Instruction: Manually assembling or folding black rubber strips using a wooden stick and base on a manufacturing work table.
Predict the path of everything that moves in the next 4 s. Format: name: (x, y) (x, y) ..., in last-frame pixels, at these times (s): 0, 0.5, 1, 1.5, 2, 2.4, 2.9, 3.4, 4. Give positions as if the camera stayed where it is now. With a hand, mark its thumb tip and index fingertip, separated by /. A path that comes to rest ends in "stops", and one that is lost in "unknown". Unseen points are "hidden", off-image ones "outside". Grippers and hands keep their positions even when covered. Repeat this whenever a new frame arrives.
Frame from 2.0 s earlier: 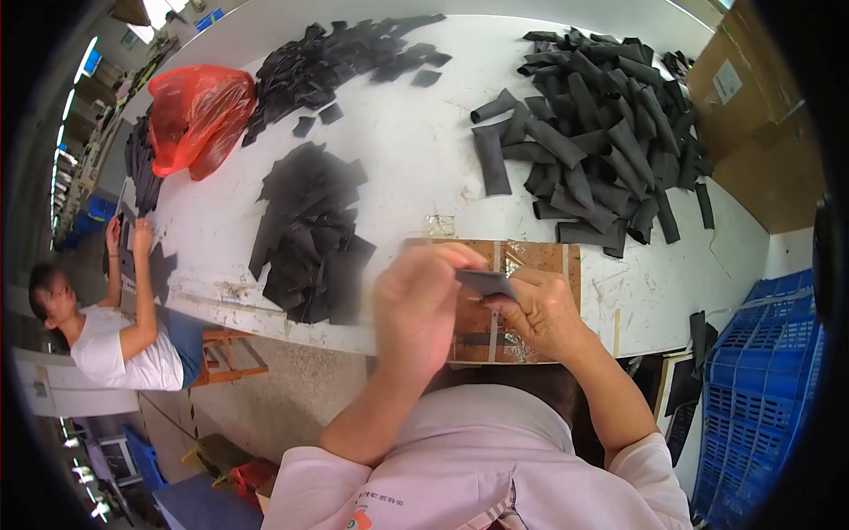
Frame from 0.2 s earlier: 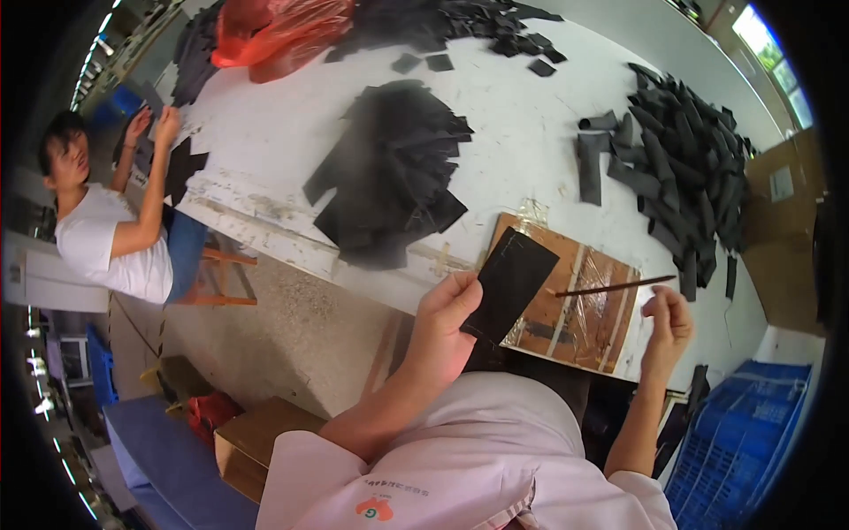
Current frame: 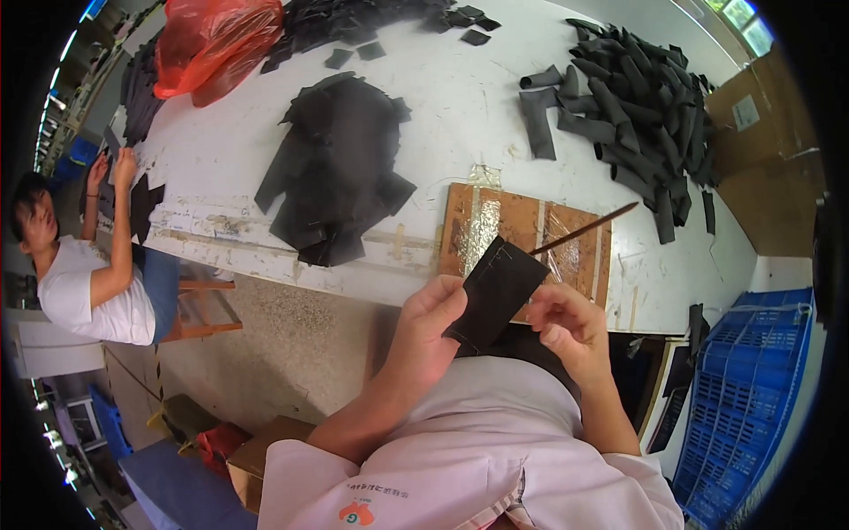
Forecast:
black rubber sleeve: (496, 293) (509, 328) (518, 343) (509, 349) (510, 313) (547, 282) (529, 272) (534, 292) (554, 338)
left hand: (460, 292)/(470, 288) (468, 320)/(482, 301) (501, 340)/(508, 328) (487, 356)/(500, 341) (482, 329)/(492, 317) (515, 310)/(519, 301) (511, 300)/(508, 288) (521, 312)/(521, 291) (539, 360)/(552, 326)
right hand: (544, 315)/(540, 309) (520, 335)/(532, 336) (527, 341)/(527, 331) (521, 348)/(522, 341) (529, 310)/(541, 291) (528, 323)/(538, 305) (528, 301)/(529, 288) (540, 310)/(538, 307) (559, 332)/(551, 340)

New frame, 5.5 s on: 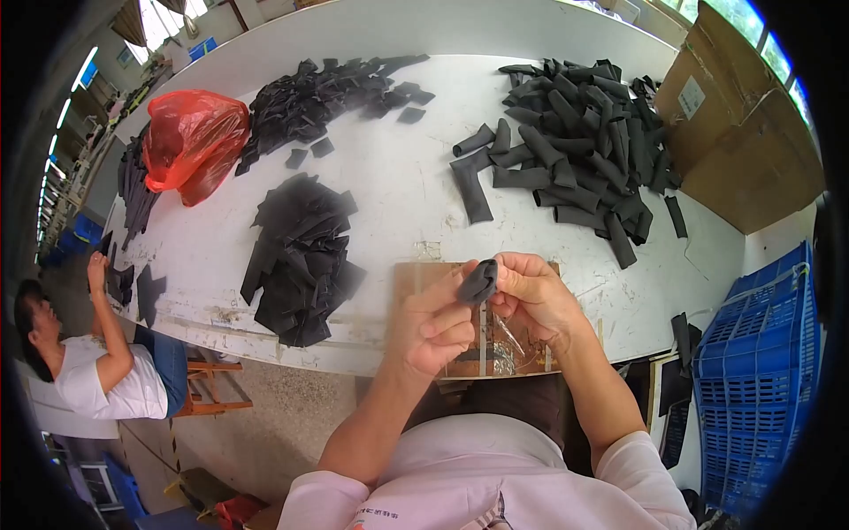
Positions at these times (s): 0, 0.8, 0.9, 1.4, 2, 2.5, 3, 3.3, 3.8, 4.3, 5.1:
black rubber sleeve: (479, 282) (478, 284) (469, 281) (489, 287) (477, 294) (474, 292) (616, 116) (616, 138) (614, 171) stops
bunch of flat black rubber pieces: hidden hidden hidden hidden hidden hidden hidden (313, 205) (385, 219) (411, 273) (410, 276)
left hand: (450, 279)/(469, 265) (466, 285)/(468, 276) (453, 290)/(455, 282) (507, 291)/(501, 285) (450, 272)/(467, 262) (460, 268)/(468, 262) (403, 231)/(388, 211) (341, 206)/(334, 197) (402, 254)/(405, 247) (387, 246)/(397, 223) (340, 251)/(343, 262)
right hand: (494, 263)/(494, 283) (478, 306)/(499, 278) (471, 312)/(493, 289) (480, 308)/(485, 298) (481, 307)/(501, 302) (479, 313)/(501, 307) (575, 153)/(550, 174) (528, 254)/(532, 254) (532, 254)/(534, 257) (530, 253)/(533, 259) (548, 269)/(544, 272)

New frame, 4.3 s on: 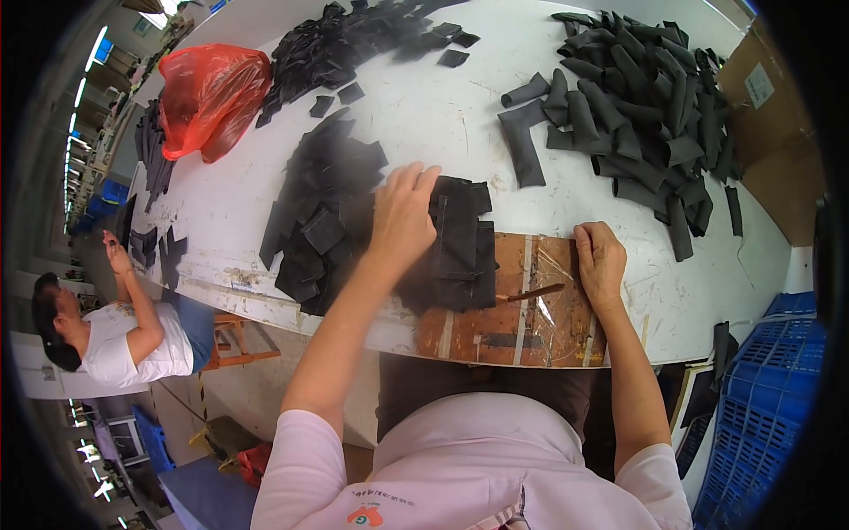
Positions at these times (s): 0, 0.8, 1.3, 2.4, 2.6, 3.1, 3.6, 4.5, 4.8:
black rubber sleeve: hidden hidden (516, 340) (482, 333) (490, 316) (503, 305) (478, 334) (534, 376) (524, 271)
left hand: (419, 208)/(432, 183) (362, 218)/(366, 230) (485, 352)/(476, 343) (489, 358)/(486, 352) (479, 345)/(470, 337) (487, 363)/(478, 337) (460, 334)/(460, 324) (513, 367)/(526, 314) (491, 258)/(523, 227)
right hand: (581, 229)/(583, 235) (600, 253)/(595, 254) (493, 358)/(498, 351) (493, 370)/(504, 350) (500, 351)/(504, 344) (515, 349)/(512, 340) (496, 344)/(495, 353) (558, 333)/(565, 337) (544, 254)/(548, 282)

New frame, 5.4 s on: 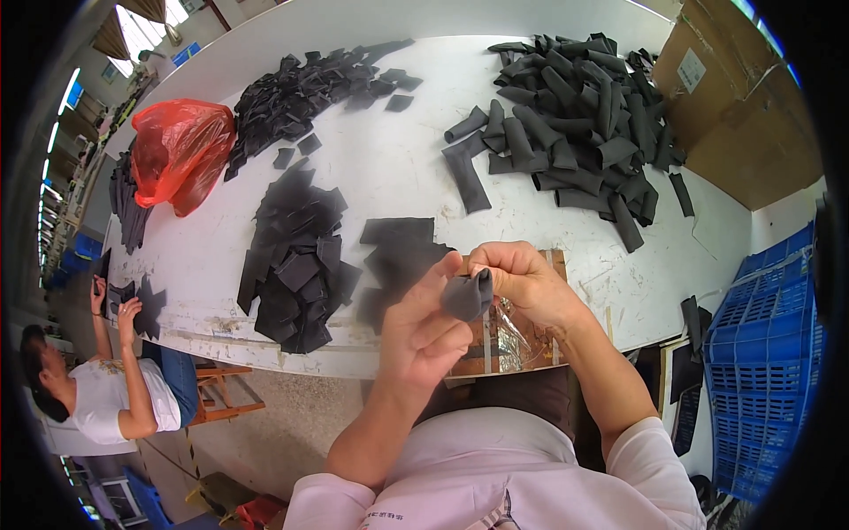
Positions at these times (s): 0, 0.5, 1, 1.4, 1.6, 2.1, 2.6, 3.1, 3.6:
black rubber sleeve: (467, 294) (493, 290) (465, 292) (482, 287) (490, 290) (496, 294) (460, 297) (460, 303) (654, 72)
left hand: (436, 282)/(450, 254) (472, 290)/(475, 268) (482, 301)/(481, 289) (507, 298)/(502, 284) (508, 301)/(499, 287) (486, 292)/(491, 276) (421, 279)/(437, 274) (410, 285)/(422, 280) (378, 215)/(372, 202)
right hand: (477, 264)/(478, 289) (487, 263)/(486, 275) (482, 310)/(497, 297) (486, 304)/(491, 299) (487, 311)/(493, 308) (482, 314)/(502, 309) (478, 318)/(507, 312) (485, 320)/(516, 317) (587, 125)/(561, 139)

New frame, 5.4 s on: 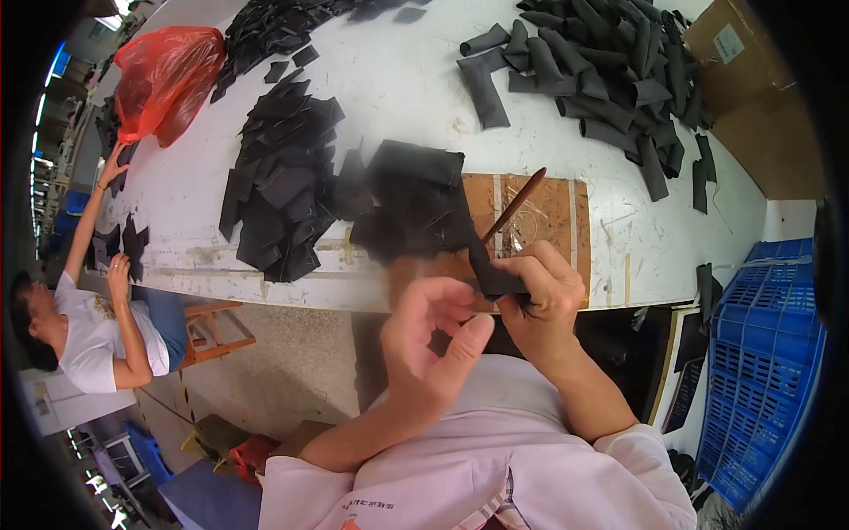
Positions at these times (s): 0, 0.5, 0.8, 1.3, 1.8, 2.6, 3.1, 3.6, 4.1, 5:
black rubber sleeve: (495, 274) (480, 266) (478, 269) (474, 280) (471, 276) (471, 274) (464, 274) (475, 282) (502, 332) (513, 203)
left hand: (475, 308)/(455, 286) (487, 305)/(482, 292) (479, 298)/(477, 291) (473, 298)/(472, 297) (460, 290)/(461, 286) (442, 285)/(450, 277) (474, 294)/(470, 289) (471, 293)/(466, 271) (481, 345)/(509, 298) (459, 182)/(543, 136)
right hand: (493, 288)/(501, 269) (497, 282)/(504, 270) (500, 280)/(504, 270) (494, 291)/(486, 278) (498, 288)/(491, 274) (495, 283)/(492, 270) (477, 304)/(485, 278) (488, 290)/(496, 290) (516, 296)/(510, 300) (546, 165)/(547, 199)

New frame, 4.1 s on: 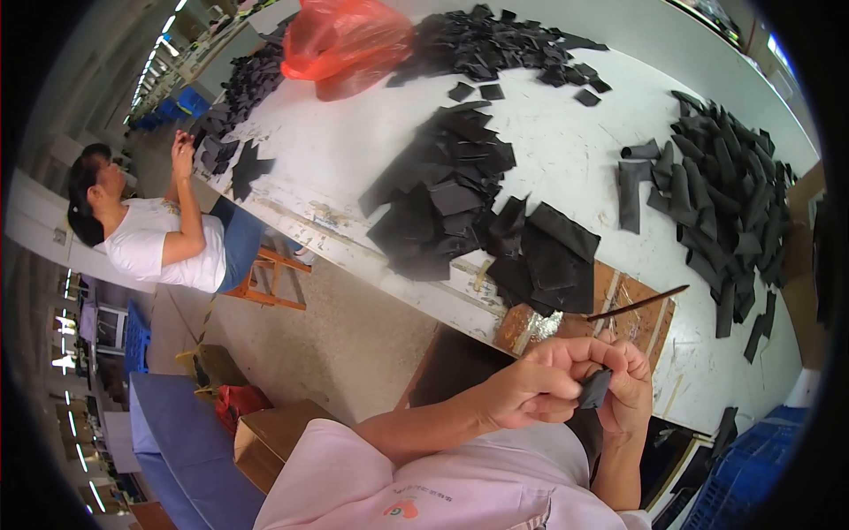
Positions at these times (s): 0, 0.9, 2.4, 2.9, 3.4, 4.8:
black rubber sleeve: (594, 388) (662, 295) (632, 299) (624, 291) (747, 233) hidden
left hand: (580, 392)/(611, 363) (649, 271)/(695, 262) (654, 315)/(654, 304) (615, 249)/(629, 261) (573, 203)/(570, 192) (541, 344)/(553, 337)
right hand: (615, 364)/(605, 368) (682, 278)/(672, 301) (607, 319)/(614, 310) (603, 315)/(625, 321) (721, 242)/(690, 264) (552, 378)/(565, 352)

